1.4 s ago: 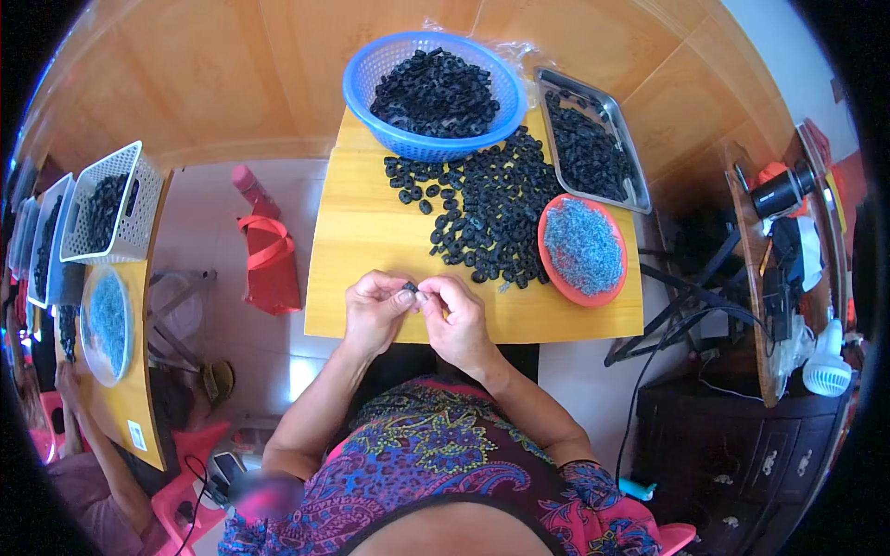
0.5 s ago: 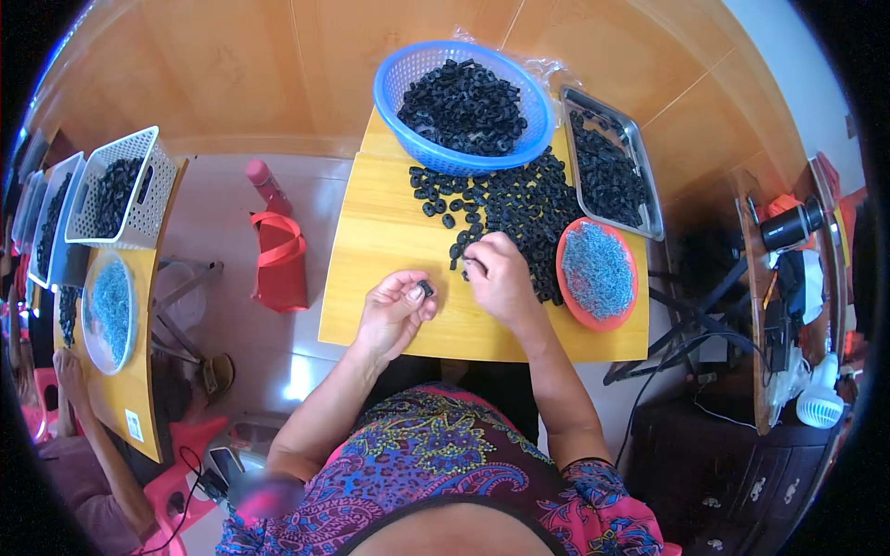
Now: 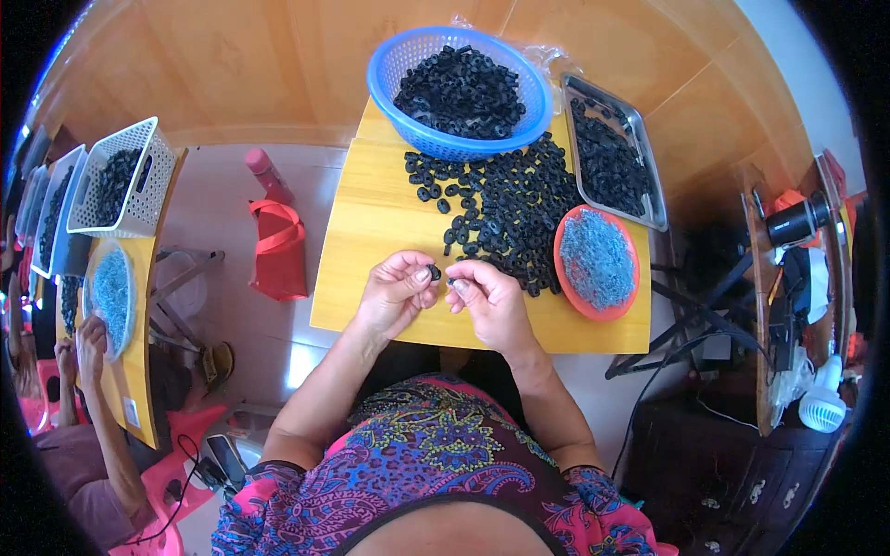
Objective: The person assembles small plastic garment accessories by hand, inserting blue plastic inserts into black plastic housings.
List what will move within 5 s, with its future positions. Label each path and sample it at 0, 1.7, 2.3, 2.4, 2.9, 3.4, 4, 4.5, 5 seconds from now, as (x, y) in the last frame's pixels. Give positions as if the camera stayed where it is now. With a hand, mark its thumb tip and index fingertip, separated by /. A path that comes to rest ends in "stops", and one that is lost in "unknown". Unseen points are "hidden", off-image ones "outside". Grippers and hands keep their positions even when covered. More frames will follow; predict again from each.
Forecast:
black plastic housing: (434, 272) (436, 272) (555, 206) hidden hidden hidden hidden hidden hidden
black plastic housing: hidden hidden hidden hidden hidden (445, 235) (435, 283) (428, 275) (421, 266)
left hand: (424, 271)/(429, 262) (434, 273)/(437, 264) (415, 264)/(410, 242) (406, 256)/(402, 237) (398, 250)/(398, 233) (443, 242)/(443, 233) (435, 294)/(438, 283) (430, 288)/(430, 278) (423, 272)/(425, 266)
right hand: (455, 283)/(449, 276) (448, 276)/(448, 271) (561, 214)/(562, 210) (629, 179)/(629, 176) (439, 301)/(430, 289) (446, 302)/(446, 295) (451, 287)/(450, 281) (463, 264)/(465, 253) (460, 255)/(453, 241)

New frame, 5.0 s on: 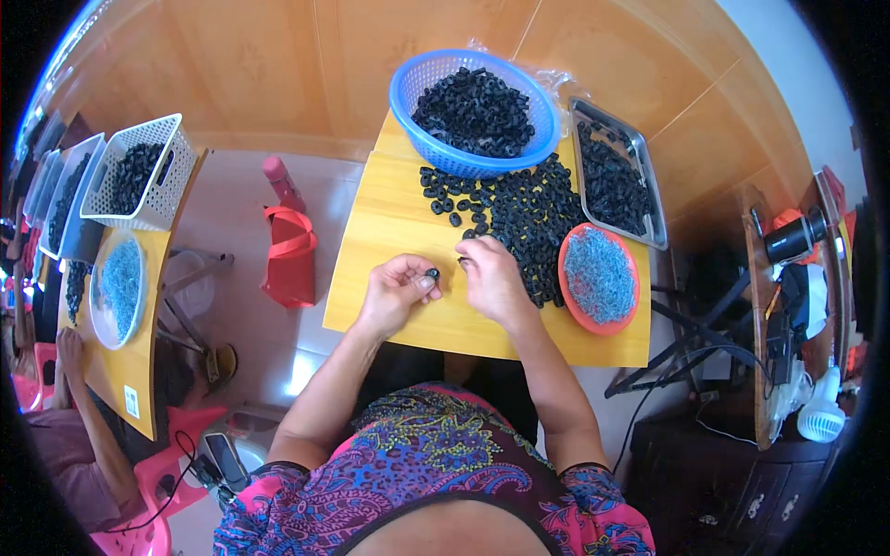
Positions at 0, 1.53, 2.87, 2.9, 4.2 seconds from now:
black plastic housing: (432, 274) (455, 294) hidden hidden hidden
small black plastic insert: (460, 260) (464, 294) hidden hidden hidden
left hand: (434, 280)/(436, 274) (453, 297)/(460, 293) (448, 291)/(448, 270) (446, 290)/(446, 270) (445, 277)/(458, 264)
right hand: (469, 265)/(463, 252) (465, 299)/(465, 296) (622, 193)/(614, 199) (621, 196)/(613, 203) (590, 294)/(592, 291)

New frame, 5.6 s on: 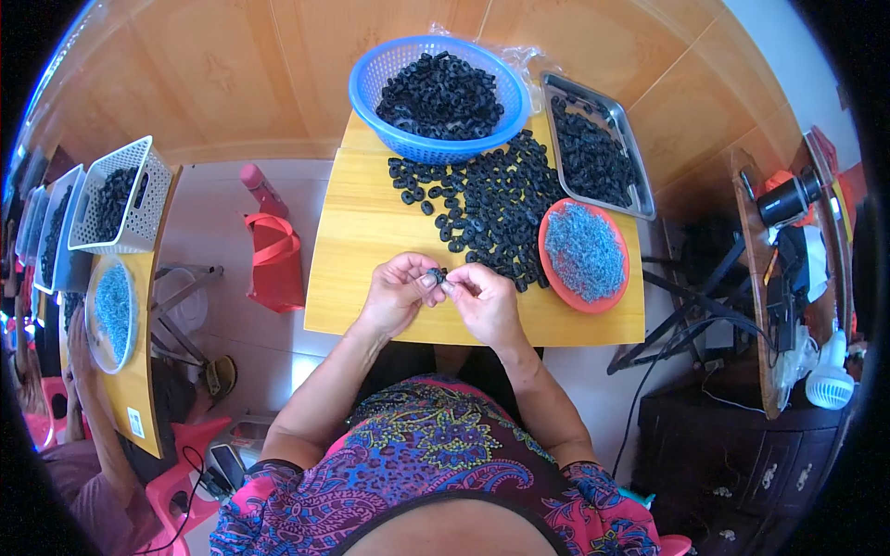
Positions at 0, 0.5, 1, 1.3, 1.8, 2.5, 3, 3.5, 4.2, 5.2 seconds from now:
black plastic housing: (438, 275) (405, 251) (416, 256) (423, 261) (430, 265) (427, 268) (430, 272) hidden hidden hidden
left hand: (433, 278)/(435, 268) (401, 254)/(406, 248) (409, 259)/(415, 245) (417, 263)/(423, 252) (423, 266)/(429, 255) (427, 271)/(430, 260) (430, 276)/(434, 266) (434, 272)/(433, 252) (470, 243)/(470, 228) (430, 271)/(430, 260)
right hand: (450, 288)/(452, 281) (488, 258)/(492, 255) (453, 280)/(450, 277) (451, 276)/(452, 269) (443, 273)/(443, 266) (439, 270)/(439, 268) (433, 278)/(441, 270) (589, 182)/(590, 174) (499, 303)/(505, 292) (513, 303)/(516, 285)

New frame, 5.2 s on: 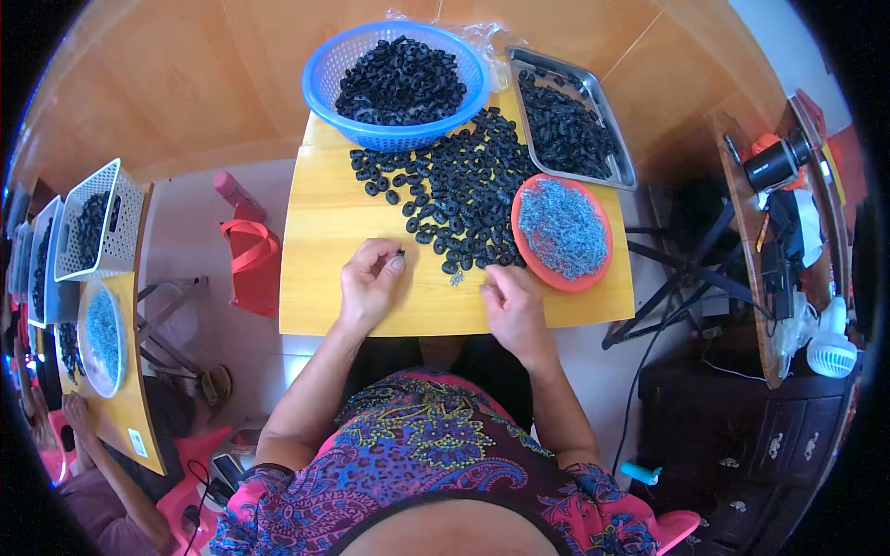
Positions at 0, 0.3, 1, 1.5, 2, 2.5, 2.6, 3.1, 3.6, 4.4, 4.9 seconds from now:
tangled clump of small blue springs: (456, 279) (456, 279) (456, 279) (453, 286) (450, 291) (451, 291) (451, 294) (451, 309) (454, 313) (445, 289) (451, 292)
left hand: (401, 262)/(401, 251) (403, 264)/(402, 253) (403, 263)/(404, 251) (413, 272)/(425, 269) (441, 289)/(446, 282) (441, 287)/(445, 289) (440, 287)/(444, 290) (443, 290)/(444, 302) (444, 288)/(444, 305) (429, 277)/(436, 278) (435, 288)/(438, 283)
right hand: (491, 287)/(492, 269) (457, 290)/(462, 276) (470, 300)/(480, 275) (467, 292)/(467, 280) (455, 289)/(462, 290) (452, 294)/(454, 289) (448, 293)/(449, 286) (456, 297)/(450, 290) (459, 298)/(455, 296) (469, 280)/(473, 272) (447, 292)/(445, 290)

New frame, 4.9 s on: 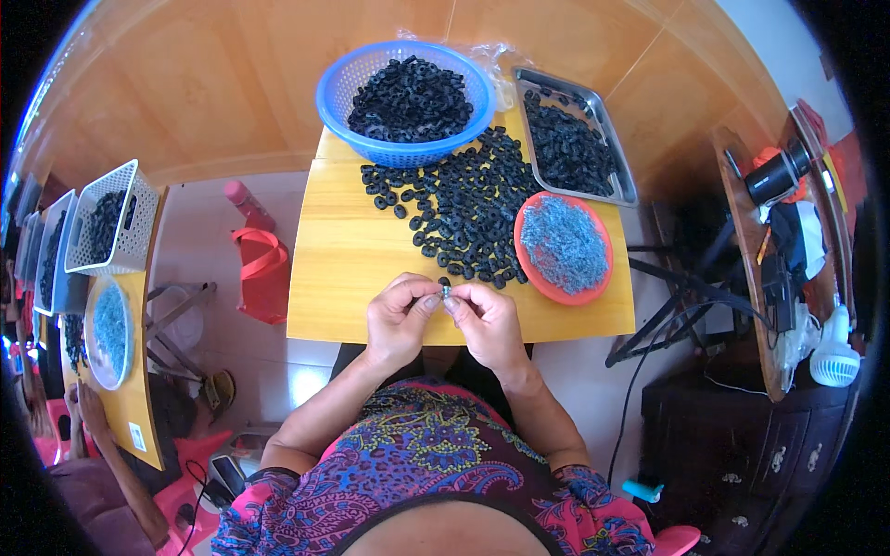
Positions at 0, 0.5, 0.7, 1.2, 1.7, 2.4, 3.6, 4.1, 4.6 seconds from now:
left hand: (437, 298)/(439, 293) (440, 299)/(442, 301) (442, 299)/(442, 299) (443, 308)/(443, 304) (441, 304)/(448, 294) (449, 312)/(450, 307) (433, 275)/(438, 278) (431, 294)/(434, 290) (436, 288)/(443, 280)
right hand: (448, 302)/(446, 299) (452, 300)/(453, 298) (449, 308)/(450, 302) (458, 298)/(455, 301) (454, 300)/(450, 308) (472, 291)/(465, 301) (469, 302)/(472, 298) (475, 300)/(476, 288) (451, 294)/(448, 284)

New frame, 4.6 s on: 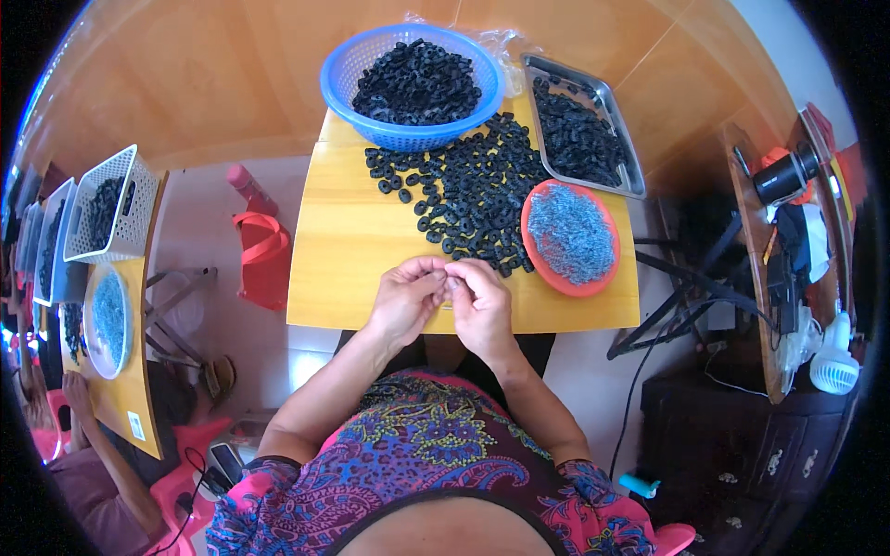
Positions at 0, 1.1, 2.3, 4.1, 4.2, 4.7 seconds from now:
black plastic housing: hidden (400, 247) (424, 273) (415, 251) (416, 254) (420, 261)
left hand: (441, 273)/(449, 266) (395, 256)/(401, 241) (422, 278)/(431, 264) (408, 254)/(416, 243) (411, 256)/(419, 246) (418, 262)/(426, 253)
right hand: (457, 280)/(453, 269) (502, 313)/(500, 301) (433, 271)/(439, 267) (429, 257)/(429, 253) (429, 257)/(428, 253) (429, 261)/(433, 261)

